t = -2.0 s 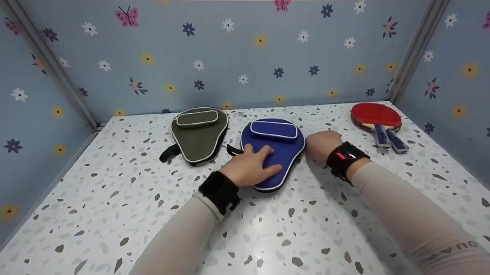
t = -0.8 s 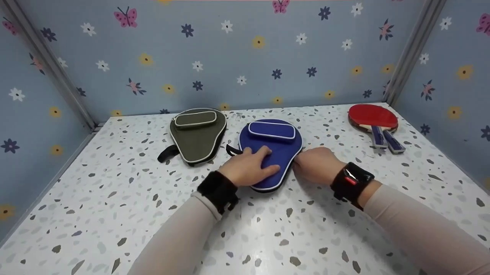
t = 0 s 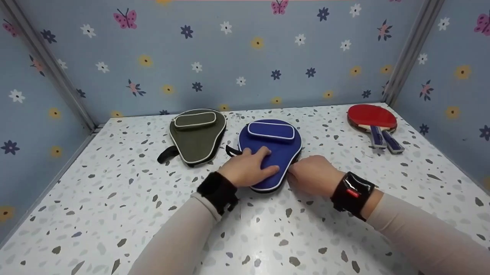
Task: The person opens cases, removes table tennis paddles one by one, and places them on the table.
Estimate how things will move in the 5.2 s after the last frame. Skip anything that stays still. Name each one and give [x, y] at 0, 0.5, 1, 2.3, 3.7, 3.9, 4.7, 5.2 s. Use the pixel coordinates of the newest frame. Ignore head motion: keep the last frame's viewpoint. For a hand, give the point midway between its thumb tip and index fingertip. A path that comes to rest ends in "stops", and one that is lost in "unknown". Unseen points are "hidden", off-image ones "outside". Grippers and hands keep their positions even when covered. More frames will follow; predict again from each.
left hand: [269, 156] [270, 156] [275, 159] [279, 164] unknown
right hand: [287, 173] [288, 176] [301, 172] [304, 176] [277, 200] [271, 199] [269, 199] [269, 195]

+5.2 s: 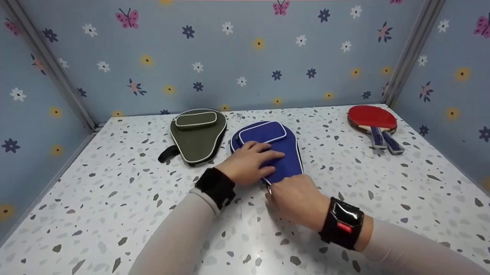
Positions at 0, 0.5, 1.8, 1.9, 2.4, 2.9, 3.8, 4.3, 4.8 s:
blue paddle case: [271, 150] [273, 154] [271, 147] [271, 147] [271, 144] [263, 145] [241, 155] stops
red paddle with orange handle: hidden hidden hidden hidden [290, 148] [290, 148] [276, 145] [276, 145] [278, 141]
left hand: [274, 158] [271, 158] [288, 155] [287, 154] [277, 146] [258, 139] [218, 138] [211, 145] [214, 145]
right hand: [270, 195] [296, 163] unknown

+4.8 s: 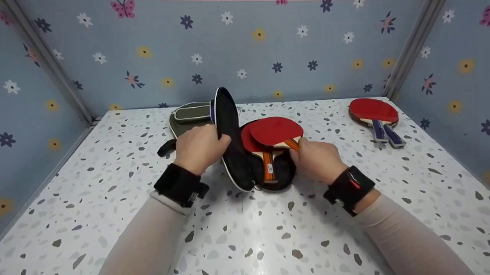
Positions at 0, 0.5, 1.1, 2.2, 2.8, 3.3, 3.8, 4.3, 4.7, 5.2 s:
red paddle with orange handle: [279, 134] [308, 111] [324, 114] [319, 117] [320, 121] stops
red paddle with orange handle: [260, 148] [260, 148] [260, 148] [260, 148] [260, 148] [260, 143] [262, 144] [265, 141] stops
right hand: [293, 150] [318, 126] [328, 130] [322, 139] [283, 142] [261, 163] [265, 169] [269, 166] stops

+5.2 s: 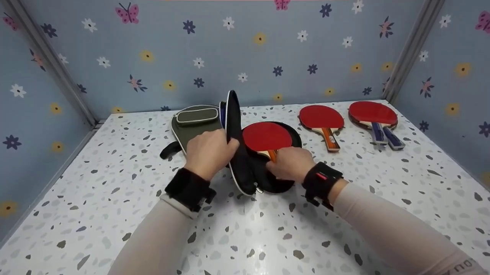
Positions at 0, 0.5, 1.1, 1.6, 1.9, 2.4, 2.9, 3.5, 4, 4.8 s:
blue paddle case: [243, 153] [247, 154] [254, 152] [255, 152] [255, 152] [255, 153] [255, 152] [260, 151] [272, 140] [271, 149]
red paddle with orange handle: [268, 142] [271, 139] [306, 115] [326, 113] stops
left hand: [222, 141] [223, 142] [223, 141] [223, 141] [224, 141] [224, 141] [223, 141] [235, 128] [272, 150] [282, 164]
right hand: [272, 167] [281, 159] [316, 134] [333, 136] [332, 138] [331, 137] [332, 136] [334, 128] [321, 121] [310, 123]

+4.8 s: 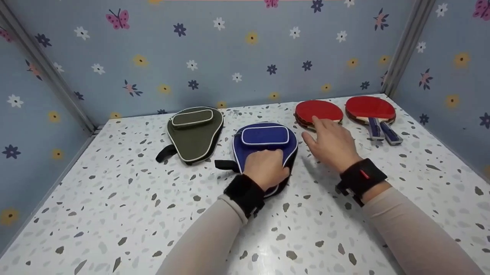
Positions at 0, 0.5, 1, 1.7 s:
blue paddle case: [265, 149] [266, 152] [263, 142] [261, 131]
left hand: [276, 164] [270, 185] [271, 167] [267, 150]

